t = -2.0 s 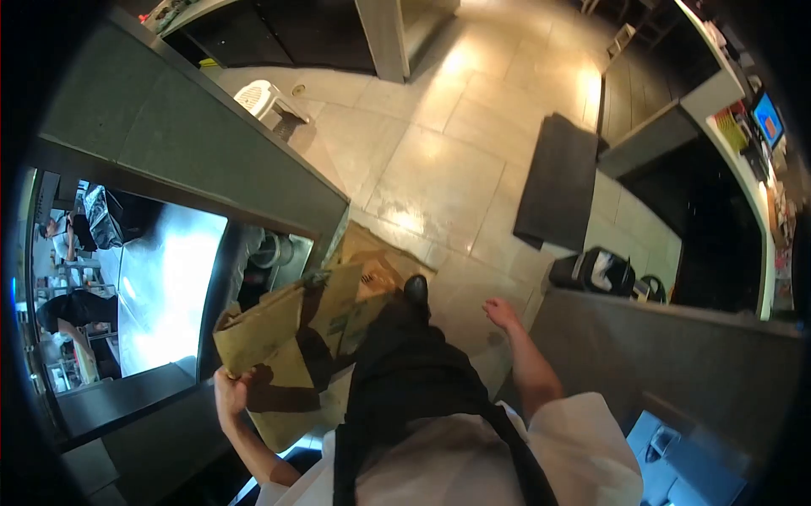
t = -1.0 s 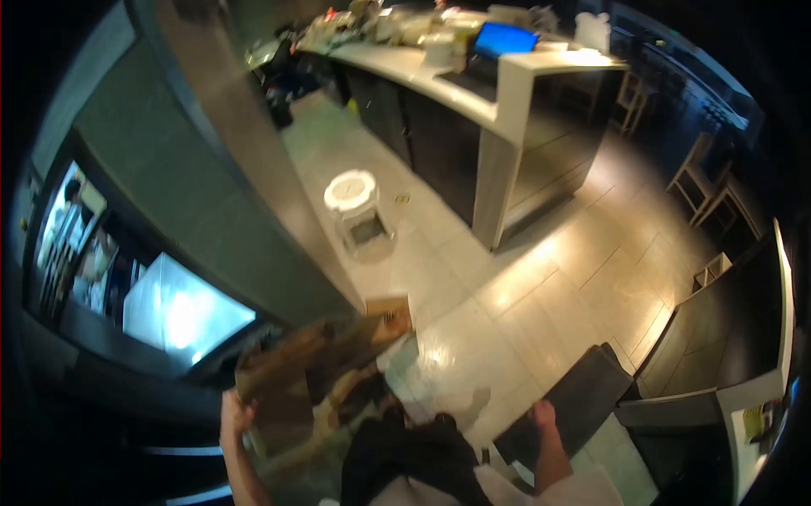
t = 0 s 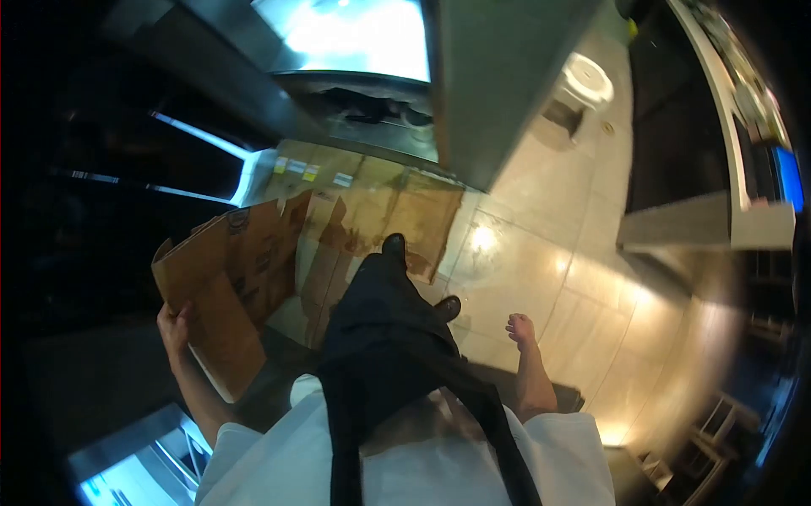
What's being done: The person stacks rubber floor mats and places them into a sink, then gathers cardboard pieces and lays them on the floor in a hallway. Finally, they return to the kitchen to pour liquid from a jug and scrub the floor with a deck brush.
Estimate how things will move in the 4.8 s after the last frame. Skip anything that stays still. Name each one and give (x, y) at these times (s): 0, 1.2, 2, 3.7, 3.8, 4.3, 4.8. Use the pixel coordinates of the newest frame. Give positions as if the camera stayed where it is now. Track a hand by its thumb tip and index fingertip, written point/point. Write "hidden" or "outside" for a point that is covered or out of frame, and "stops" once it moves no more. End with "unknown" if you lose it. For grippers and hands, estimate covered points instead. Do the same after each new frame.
large flattened cardboard box: (234, 278) (232, 258) (209, 305) hidden (249, 344) (295, 296) (224, 293)
left hand: (185, 298)/(182, 292) (150, 227)/(155, 250) (122, 293)/(117, 303) unknown
right hand: (508, 311)/(507, 311) (187, 251)/(186, 252) (122, 232)/(121, 238) unknown

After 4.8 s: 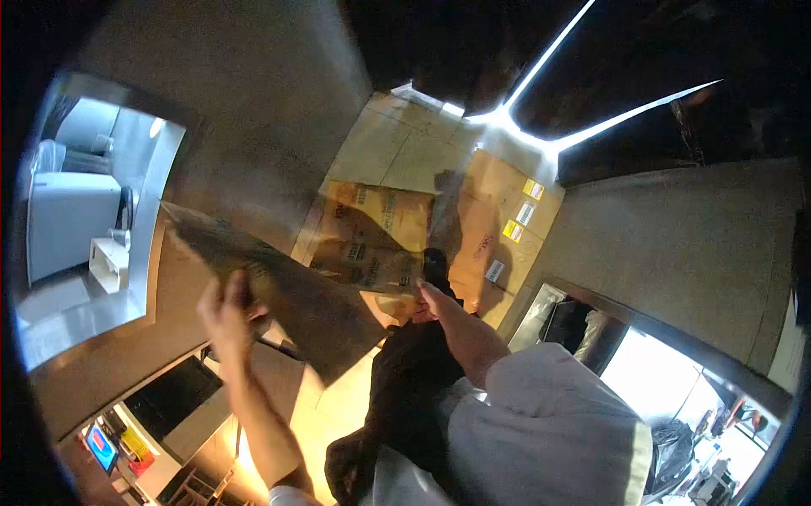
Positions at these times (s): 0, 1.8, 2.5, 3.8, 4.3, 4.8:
large flattened cardboard box: (323, 272) (293, 276) (326, 279) (372, 222) stops
left hand: (235, 272)/(240, 274) (271, 328)/(273, 326) (297, 344)/(297, 342) (368, 357)/(357, 351) (418, 317)/(421, 318) (364, 244)/(361, 240)
right hand: (416, 280)/(415, 293) (485, 368)/(485, 373) (483, 369)/(490, 367) (521, 333)/(520, 326) (571, 184)/(564, 183) (562, 242)/(557, 246)

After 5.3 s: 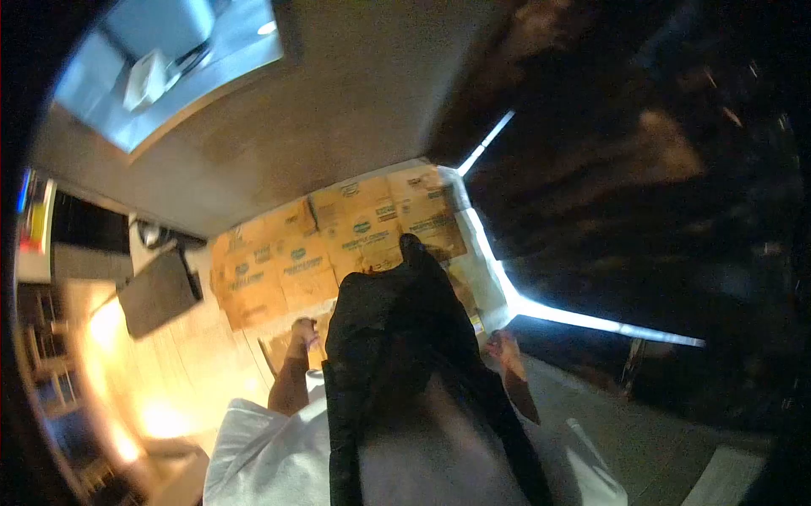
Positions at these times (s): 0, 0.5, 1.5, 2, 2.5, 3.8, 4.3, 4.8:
left hand: (309, 314)/(317, 315) (311, 380)/(309, 379) (257, 452)/(259, 450) (254, 432)/(258, 431) (243, 423)/(247, 421) (337, 236)/(336, 233) (347, 243)/(344, 248) (360, 190)/(352, 199)
right hand: (497, 332)/(491, 334) (469, 285)/(467, 284) (358, 306)/(361, 304) (322, 293)/(327, 293) (352, 274)/(355, 285) (497, 184)/(499, 189) (449, 143)/(449, 146) (475, 135)/(477, 138)

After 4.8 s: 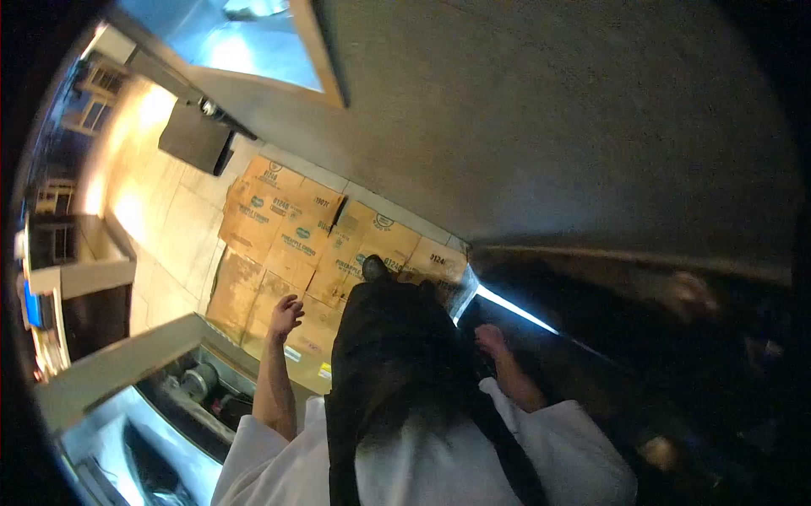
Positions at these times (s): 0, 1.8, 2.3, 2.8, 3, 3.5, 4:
left hand: (300, 300)/(297, 293) (119, 275)/(122, 276) unknown
right hand: (473, 325)/(473, 327) (187, 159)/(193, 158) unknown

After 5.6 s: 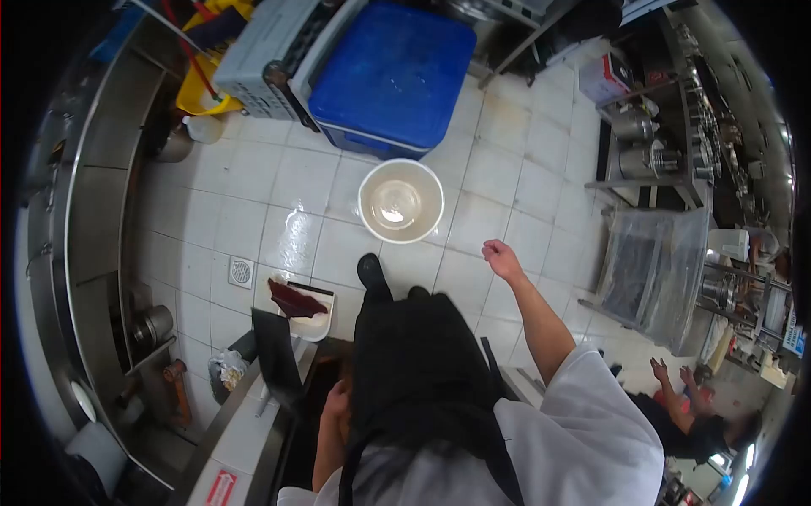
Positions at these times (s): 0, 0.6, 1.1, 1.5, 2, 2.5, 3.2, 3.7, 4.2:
white plastic bucket: (400, 201) (400, 199) (420, 199) (450, 182) (452, 158) stops
left hand: (352, 386)/(347, 375) (342, 403)/(325, 404) (333, 368)/(324, 370) (253, 337)/(246, 328) (254, 340)/(251, 333) (261, 331)/(260, 331) (273, 339)/(275, 340) (296, 349)/(294, 350) (301, 353)/(294, 350)
right hand: (485, 244)/(485, 244) (428, 214)/(438, 214) (443, 227)/(447, 222) (463, 208)/(459, 209) (454, 214)/(459, 219) (464, 246)/(469, 248) (424, 242)/(430, 243) (423, 249)/(426, 250) (416, 241)/(421, 243)

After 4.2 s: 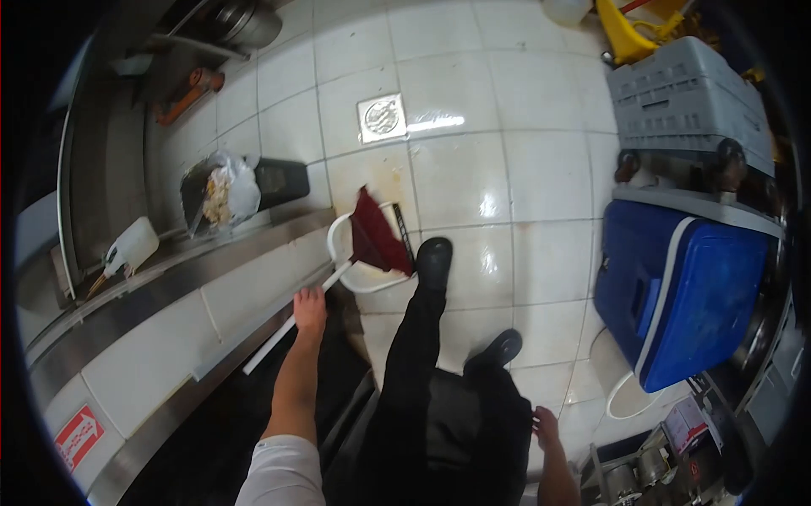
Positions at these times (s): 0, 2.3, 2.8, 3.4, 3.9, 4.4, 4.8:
left hand: (318, 299)/(317, 282) (226, 161)/(222, 146) (281, 206)/(278, 212) unknown
right hand: (538, 406)/(534, 403) (606, 373)/(604, 366) unknown

